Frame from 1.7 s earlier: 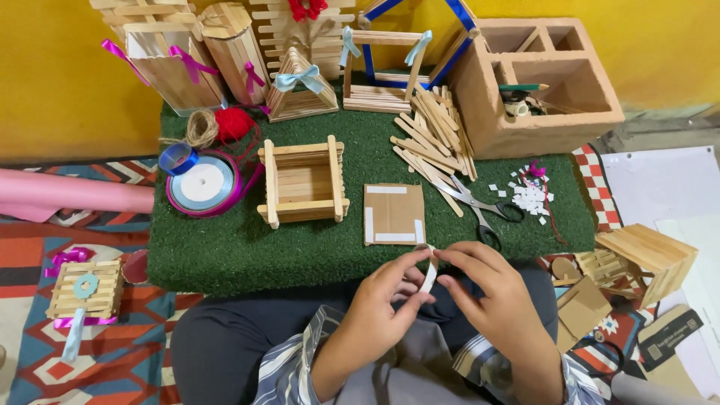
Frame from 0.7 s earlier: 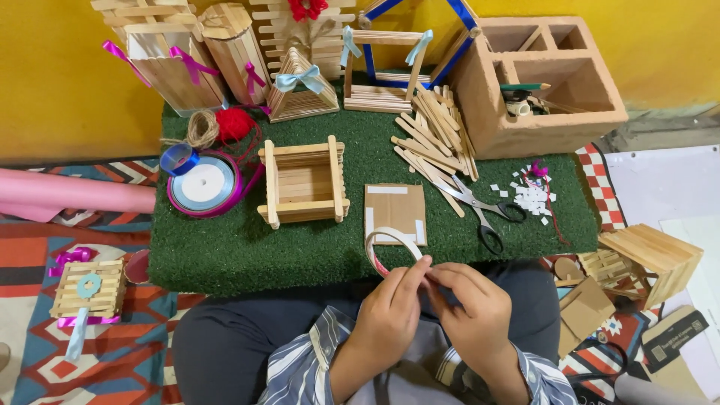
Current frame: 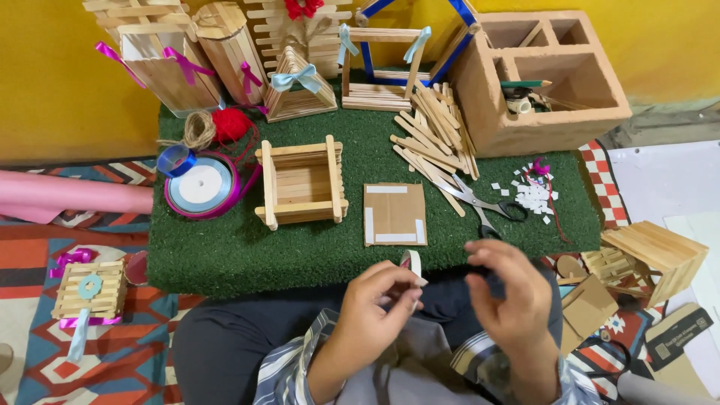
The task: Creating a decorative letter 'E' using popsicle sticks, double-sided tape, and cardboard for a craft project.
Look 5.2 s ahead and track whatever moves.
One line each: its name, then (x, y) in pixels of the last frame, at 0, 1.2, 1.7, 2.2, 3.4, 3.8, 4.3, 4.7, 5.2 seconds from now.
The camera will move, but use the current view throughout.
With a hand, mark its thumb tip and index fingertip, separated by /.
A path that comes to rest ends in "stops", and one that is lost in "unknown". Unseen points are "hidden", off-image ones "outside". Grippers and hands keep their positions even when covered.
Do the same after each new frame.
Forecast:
white double-sided tape roll: (411, 270) (394, 289) (397, 308) (392, 278) (426, 302) hidden hidden hidden hidden
black-handled scissors: (478, 205) (440, 279) (445, 294) (482, 216) (490, 212) stops
white tape strip: hidden hidden hidden (380, 248) (418, 222) (413, 215) stops
left hand: (417, 297)/(421, 288) (392, 290)/(392, 251) (402, 302)/(415, 284) (384, 286)/(382, 247) (415, 298)/(394, 225) (412, 276)/(404, 232) (411, 278)/(406, 231) (410, 275)/(407, 230) (407, 269)/(406, 227)
right hand: (468, 276)/(479, 253) (453, 324)/(446, 276) (478, 313)/(455, 290) (503, 253)/(501, 219) (429, 219)/(424, 211) (419, 210)/(417, 210) (414, 213)/(417, 214) stops

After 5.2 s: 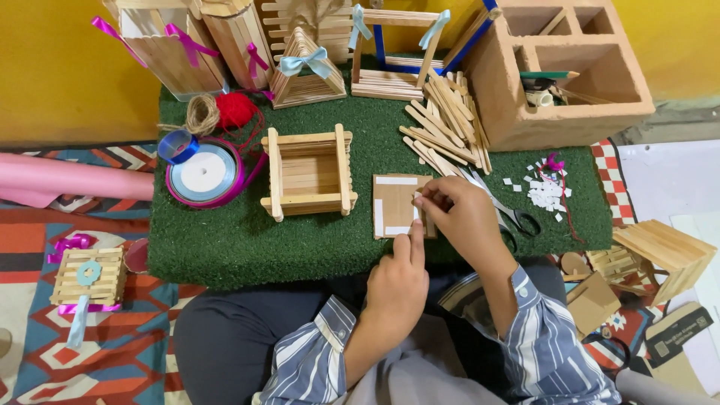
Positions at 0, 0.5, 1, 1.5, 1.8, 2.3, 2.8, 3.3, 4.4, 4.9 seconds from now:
white double-sided tape roll: hidden hidden (418, 296) (439, 284) (435, 273) (410, 260) (409, 256) (410, 257) (418, 283) (399, 293)
black-handled scissors: (498, 207) (498, 207) (498, 207) (498, 207) (498, 207) (498, 207) (498, 207) (498, 207) (497, 207) (486, 260)
left hand: (411, 261)/(411, 219) (410, 259)/(411, 219) (413, 280)/(416, 237) (440, 304)/(447, 246) (459, 310)/(458, 254) (436, 299)/(446, 257) (431, 290)/(438, 254) (435, 292)/(442, 257) (422, 291)/(421, 261) (404, 276)/(404, 253)
right hand: (417, 203)/(424, 201) (420, 191)/(437, 176) (445, 233)/(445, 221) (459, 274)/(449, 257) (454, 294)/(454, 274) (444, 285)/(443, 269) (441, 282)/(442, 261) (442, 285)/(448, 268) (509, 239)/(512, 210) (506, 311)/(489, 253)

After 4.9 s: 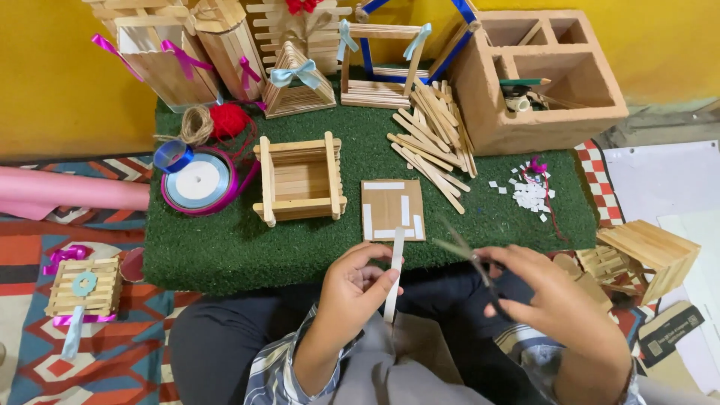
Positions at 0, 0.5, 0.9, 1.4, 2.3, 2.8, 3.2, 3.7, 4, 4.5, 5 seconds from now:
white double-sided tape roll: (391, 295) (399, 311) (404, 295) (388, 294) hidden hidden hidden hidden hidden hidden hidden
black-handled scissors: (475, 262) (451, 297) (461, 264) (481, 210) stops
white tape strip: hidden (417, 270) (392, 259) (390, 230) (390, 207) (387, 209) stops
left hand: (396, 278)/(395, 256) (408, 301)/(413, 275) (400, 292)/(390, 261) (388, 275)/(387, 237) (379, 269)/(380, 229) (378, 268)/(384, 224) (383, 260)/(381, 228) (382, 259)/(382, 224) (383, 261)/(382, 227) (375, 262)/(376, 230) (382, 266)/(390, 233)
right hand: (496, 311)/(478, 255) (482, 324)/(456, 296) (484, 293)/(471, 259) (501, 232)/(497, 206) (395, 205)/(396, 206) (393, 210)/(394, 209) (384, 210)/(390, 200) (394, 193)/(390, 187) (394, 198)/(392, 192) stops

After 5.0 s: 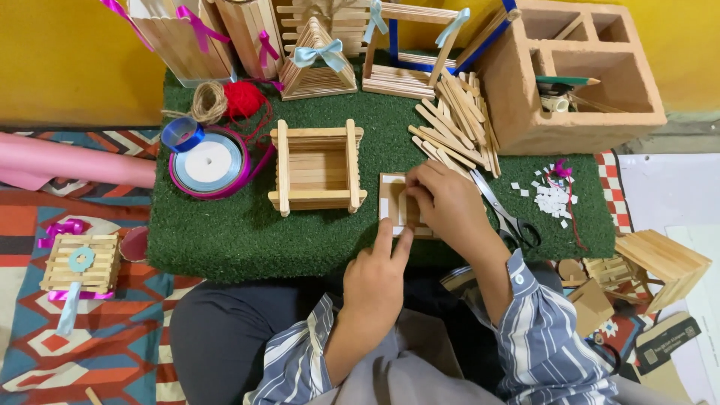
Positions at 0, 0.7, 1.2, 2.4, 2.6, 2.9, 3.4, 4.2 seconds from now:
right hand: (414, 190)/(412, 187) (418, 194)/(415, 190) (413, 198)/(417, 177) (408, 205)/(414, 185) (408, 205)/(413, 186) (408, 205)/(413, 187) (411, 199)/(407, 192) (405, 186)/(408, 182)

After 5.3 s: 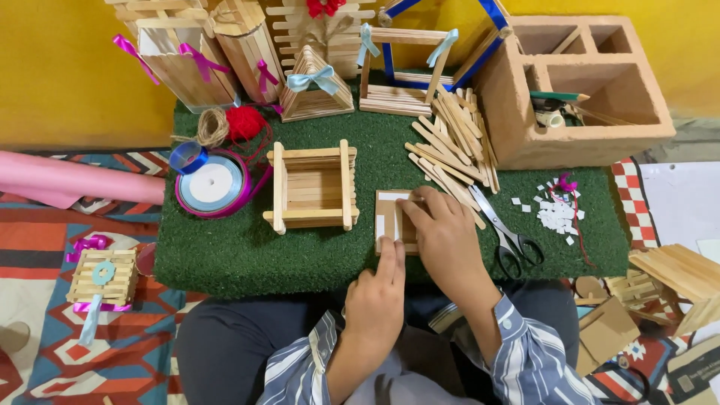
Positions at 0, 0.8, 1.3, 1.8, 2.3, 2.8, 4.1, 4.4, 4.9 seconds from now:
white double-sided tape roll: hidden (420, 327) (433, 292) (420, 283) (421, 283) (401, 314) (403, 333) (410, 338) (404, 330)
black-handled scissors: (502, 231) (502, 231) (502, 231) (502, 231) (502, 231) (508, 235) (462, 318) (470, 313) (468, 320)
left hand: (389, 272)/(391, 240) (408, 316)/(410, 288) (448, 332)/(458, 282) (443, 326)/(452, 281) (434, 313)/(446, 296) (401, 310)/(411, 288) (409, 325)/(424, 304) (411, 338)/(429, 315) (407, 330)/(422, 290)
right hand: (411, 223)/(402, 200) (424, 336)/(417, 322) (455, 321)/(454, 293) (454, 315)/(457, 297) (488, 281)/(498, 263) (523, 276)/(531, 237) (480, 353)/(467, 320) (494, 341)/(476, 301) (487, 369)/(475, 320)

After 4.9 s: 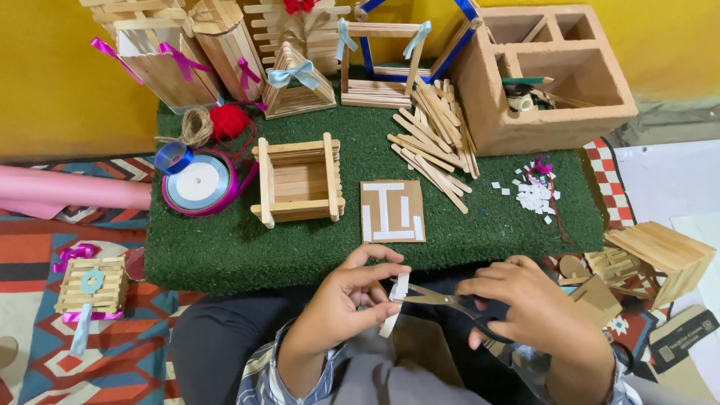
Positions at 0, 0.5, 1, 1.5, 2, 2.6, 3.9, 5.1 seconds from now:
white double-sided tape roll: (391, 313) (396, 323) (392, 304) (406, 308) (422, 308) (402, 271) hidden (393, 290)
black-handled scissors: (453, 301) (452, 309) (480, 265) (488, 208) (497, 217) stops
small cardboard square: (391, 211) (391, 211) (391, 211) (391, 211) (391, 211) (391, 211) (391, 211) (394, 231)
short white tape piece: hidden (411, 292) (397, 268) (422, 266) (437, 271) (427, 198) (418, 193) hidden
left hand: (394, 312)/(407, 273) (399, 321)/(420, 287) (386, 312)/(394, 265) (406, 316)/(421, 256) (423, 320)/(432, 261) (395, 282)/(405, 234) (401, 268)/(407, 234) (381, 297)/(402, 256)
right hand: (474, 347)/(460, 301) (466, 359)/(455, 310) (490, 296)/(496, 261) (507, 241)/(503, 223) (441, 265)/(438, 261) (436, 194)/(437, 193) (424, 185)/(421, 182) (419, 233)/(414, 224)

